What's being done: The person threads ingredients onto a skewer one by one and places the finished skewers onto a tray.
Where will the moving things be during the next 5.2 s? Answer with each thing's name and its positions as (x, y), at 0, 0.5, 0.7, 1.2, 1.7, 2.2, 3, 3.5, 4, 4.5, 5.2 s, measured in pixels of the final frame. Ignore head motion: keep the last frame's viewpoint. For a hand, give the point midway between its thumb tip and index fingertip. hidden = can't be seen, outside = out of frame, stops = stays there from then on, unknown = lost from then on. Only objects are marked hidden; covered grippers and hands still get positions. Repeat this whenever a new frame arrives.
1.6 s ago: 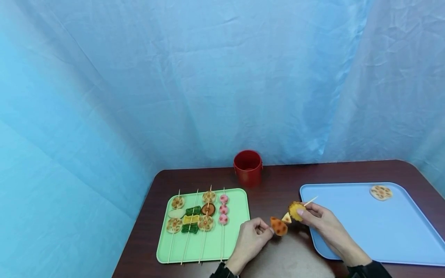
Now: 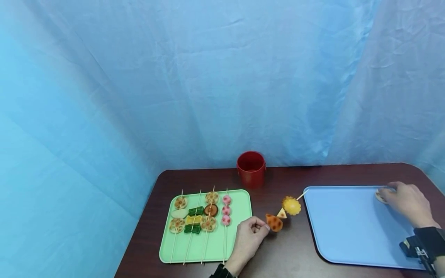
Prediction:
wooden skewer with toy food pieces: (283, 212) (283, 213) (283, 213) (283, 213) (284, 213) (286, 215) (289, 217) stops
toy lotus root slice: (383, 195) (384, 194) (383, 196) (382, 201) (375, 202) (356, 201) (334, 196) (327, 192) (320, 194) (314, 200) (311, 199)
right hand: (388, 189) (388, 193) (385, 195) (382, 200) (375, 197) (354, 196) (335, 188) (329, 185) (324, 187) (317, 193) (313, 196)

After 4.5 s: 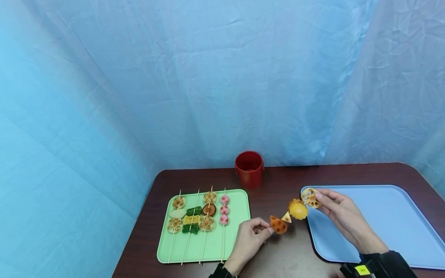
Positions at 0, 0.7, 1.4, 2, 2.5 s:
wooden skewer with toy food pieces: (289, 216) (287, 215) (284, 213) (279, 213) hidden
toy lotus root slice: (311, 198) (308, 197) (304, 197) (299, 195) hidden
left hand: (274, 229) (271, 226) (269, 225) (264, 228) unknown
right hand: (314, 191) (310, 194) (308, 193) (304, 188) unknown

